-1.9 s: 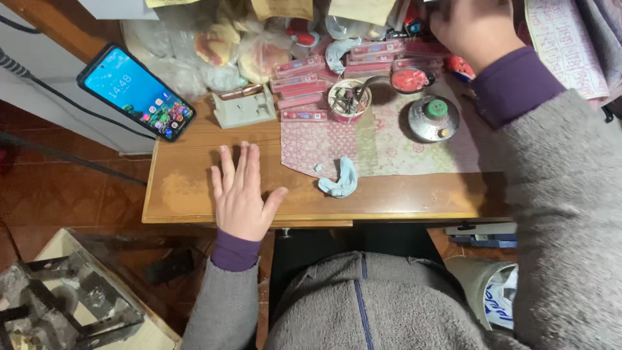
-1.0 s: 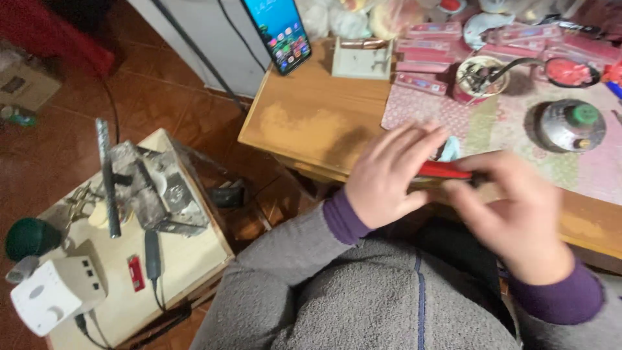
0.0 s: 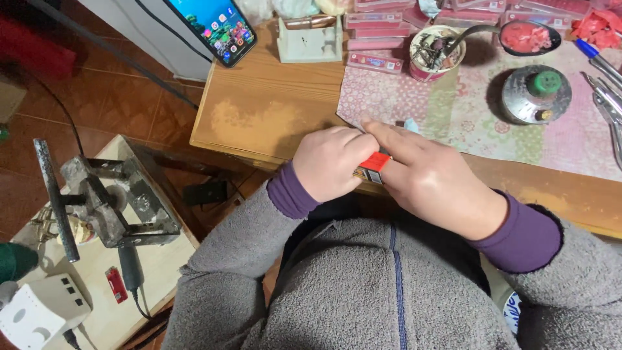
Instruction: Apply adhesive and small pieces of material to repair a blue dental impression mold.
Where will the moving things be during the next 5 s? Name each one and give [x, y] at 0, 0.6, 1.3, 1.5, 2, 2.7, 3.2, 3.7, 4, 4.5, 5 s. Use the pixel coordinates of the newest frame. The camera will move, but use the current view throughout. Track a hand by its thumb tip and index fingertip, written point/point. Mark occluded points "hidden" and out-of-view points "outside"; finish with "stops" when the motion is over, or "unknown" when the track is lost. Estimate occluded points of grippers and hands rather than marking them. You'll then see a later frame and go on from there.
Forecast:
red glue box: [372, 165] [329, 66] [303, 68] stops
yellow and black glue tube: hidden [431, 144] [419, 167] [402, 155] [470, 158] [479, 161] [477, 148] [478, 139] [483, 140] [476, 146] [461, 136]
white glue nozzle: hidden hidden [435, 164] [414, 150] [482, 157] [491, 161] [493, 146] [496, 132] [499, 132] [491, 143] [475, 136]
small translucent glue cap: hidden hidden hidden [435, 144] hidden hidden [543, 136] [565, 140] [584, 143] stops
metal pliers: [610, 117] [610, 117] [610, 117] [610, 117] [610, 117] [610, 117] [610, 117] outside outside [560, 174] [522, 162]
left hand: [362, 163]/[365, 149] [340, 101]/[330, 60] [409, 172]/[406, 164] [415, 162]/[415, 155] [464, 164]/[471, 144] [480, 169]/[476, 159] [480, 152]/[484, 148] [483, 144]/[485, 149] [489, 145]/[484, 155] [482, 151]/[476, 143] [470, 151]/[455, 137]
right hand: [386, 173]/[374, 153] [432, 152]/[443, 139] [444, 173]/[448, 167] [513, 140]/[527, 136] [501, 154]/[501, 168] [507, 162]/[501, 157] [550, 138]/[568, 130] outside [560, 196]/[548, 197] [500, 209]/[484, 160] [495, 199]/[483, 179]

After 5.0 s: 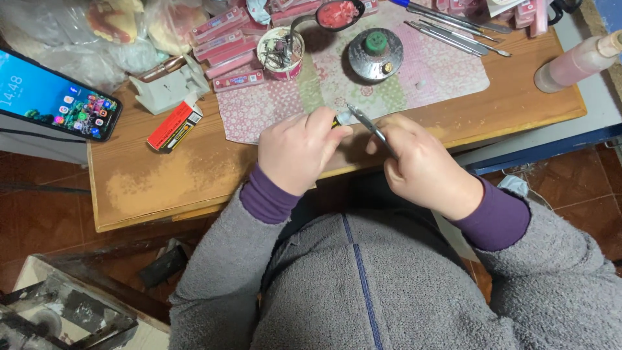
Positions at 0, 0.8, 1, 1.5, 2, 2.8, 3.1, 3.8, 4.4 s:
yellow and black glue tube: [334, 122] [328, 142] [327, 147] hidden hidden [295, 159] [293, 155] [298, 171] [303, 187]
white glue nozzle: [345, 118] [331, 122] [338, 137] [311, 200] [270, 140] [278, 150] [276, 151] [294, 212] [282, 191]
metal pliers: [371, 128] [357, 128] [367, 139] [425, 101] [474, 70] stops
left hand: [348, 132]/[330, 126] [339, 125]/[317, 131] [354, 156]/[339, 156] [292, 213]/[322, 212] [267, 143]/[279, 136] [277, 156]/[299, 144] [281, 153]/[294, 147] [314, 223]/[316, 208] [298, 200]/[304, 185]
right hand: [395, 159]/[374, 148] [386, 155]/[375, 149] [394, 151]/[386, 142] [433, 106]/[434, 95] [373, 131]/[370, 121] [301, 150]/[292, 175] [292, 165]/[279, 157] [322, 215]/[307, 232] [296, 203]/[292, 192]

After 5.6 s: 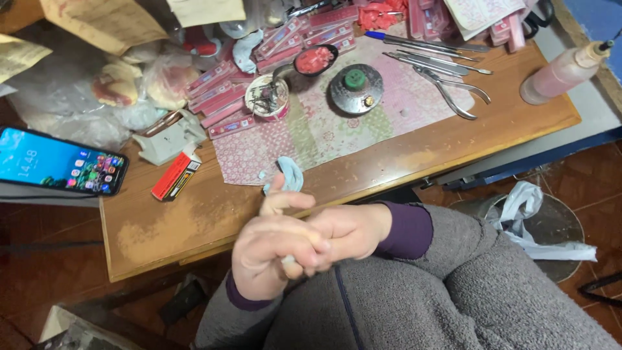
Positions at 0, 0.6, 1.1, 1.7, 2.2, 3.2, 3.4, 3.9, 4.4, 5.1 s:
yellow and black glue tube: hidden hidden [303, 216] [302, 190] [306, 212] [296, 185] [294, 180] [306, 161] [345, 135] [334, 159]
white glue nozzle: [290, 260] [299, 232] [286, 210] [284, 188] [293, 205] [272, 180] [273, 174] [228, 152] [222, 166] [222, 166]
blue dental impression mold: [290, 175] [290, 175] [290, 175] [290, 175] [290, 175] [290, 175] [290, 175] [290, 175] [290, 175] [261, 184]
left hand: [312, 265]/[310, 261] [300, 242]/[316, 238] [286, 221]/[312, 212] [285, 195]/[301, 173] [286, 215]/[306, 201] [291, 192]/[279, 181] [295, 190]/[276, 166] [240, 152]/[243, 137] [242, 171]/[221, 165] [285, 198]/[254, 171]
right hand: [320, 264]/[300, 272] [330, 237]/[306, 235] [311, 216]/[289, 202] [303, 198]/[302, 195] [316, 216]/[303, 223] [291, 198]/[281, 187] [291, 192]/[289, 186] [305, 170]/[300, 165] [344, 143]/[338, 141] [331, 165]/[340, 154]

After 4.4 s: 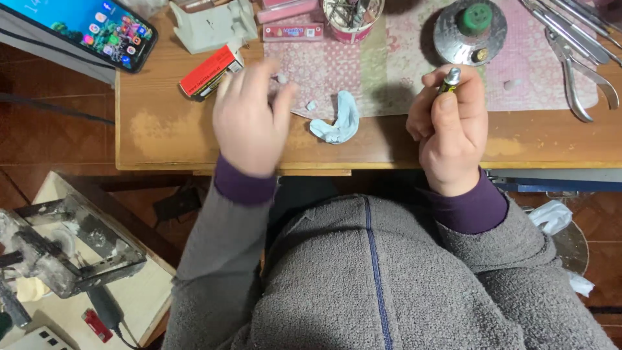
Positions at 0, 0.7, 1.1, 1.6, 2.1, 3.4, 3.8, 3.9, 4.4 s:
yellow and black glue tube: [448, 86] [421, 112] [407, 127] [427, 122] [444, 129] [464, 131] [405, 135] [453, 137] [443, 143]
left hand: [299, 92]/[278, 76] [342, 140]/[316, 96] [345, 147]/[308, 97] [347, 146]/[311, 98] [349, 144]/[315, 98] stops
right hand: [445, 96]/[432, 91] [415, 118]/[430, 108] [403, 133]/[413, 119] [410, 127]/[425, 107] [424, 135]/[439, 113] [453, 140]/[472, 115] [400, 140]/[420, 125] [433, 142]/[451, 121] [422, 146]/[442, 124]

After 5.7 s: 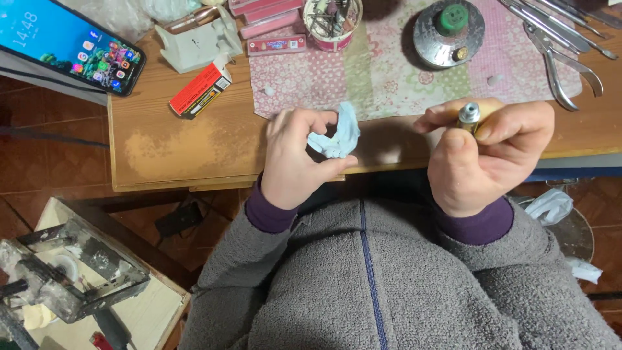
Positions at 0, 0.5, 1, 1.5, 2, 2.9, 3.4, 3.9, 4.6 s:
yellow and black glue tube: [468, 119] [477, 119] [438, 118] [360, 138] [354, 135] [380, 132] [361, 156] stops
white glue nozzle: [269, 91] [269, 91] [298, 111] [334, 135] [342, 134] [347, 122] [341, 153] [346, 155] [352, 158]
blue dental impression mold: [337, 136] [343, 135] [350, 124] stops
left hand: [349, 158]/[319, 128] [341, 160]/[331, 120] [269, 84]/[273, 74] [329, 120]/[330, 133] [341, 111]/[330, 143] [343, 132]/[339, 119] [350, 161]/[338, 145] [351, 150]/[337, 158] [351, 166]/[336, 153]
right hand: [457, 135]/[492, 129] [460, 126]/[499, 109] [433, 128]/[445, 111] [351, 142]/[367, 128] [356, 132]/[364, 136] [368, 141]/[381, 123] [368, 157]/[369, 146] [374, 169]/[379, 158] [368, 167]/[371, 158]

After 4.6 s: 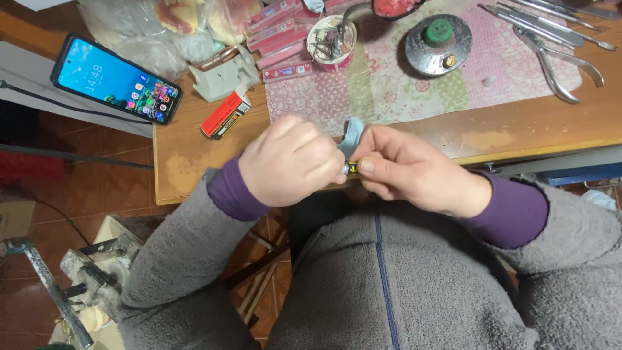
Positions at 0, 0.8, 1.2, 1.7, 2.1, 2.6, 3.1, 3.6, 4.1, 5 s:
red glue box: [225, 115] [225, 115] [225, 115] [225, 115] [225, 115] [225, 115] [225, 115] [225, 115] [227, 112] [340, 147]
yellow and black glue tube: [354, 167] [350, 167] [392, 156] [380, 165] [501, 69] [389, 197] [358, 176] [361, 174] [376, 155] hidden
white glue nozzle: [345, 169] [343, 165] [375, 150] [370, 158] [489, 61] [382, 193] [342, 175] [344, 176] [382, 149] hidden
small translucent glue cap: [489, 83] [489, 83] [489, 83] hidden hidden hidden [334, 170] [342, 173] [397, 137] hidden
left hand: [344, 175]/[330, 165] [344, 175]/[335, 169] [281, 123]/[256, 90] [305, 130]/[308, 112] [310, 124]/[308, 109] [361, 224]/[355, 198] [322, 173]/[323, 167] [332, 174]/[331, 161] [236, 127]/[217, 103] [347, 168]/[339, 127]
right hand: [363, 177]/[365, 169] [357, 177]/[362, 167] [396, 162]/[375, 145] [385, 170]/[374, 155] [478, 71]/[500, 49] [370, 213]/[363, 206] [347, 184]/[354, 166] [353, 186]/[357, 169] [378, 160]/[374, 146] [367, 133]/[361, 121]

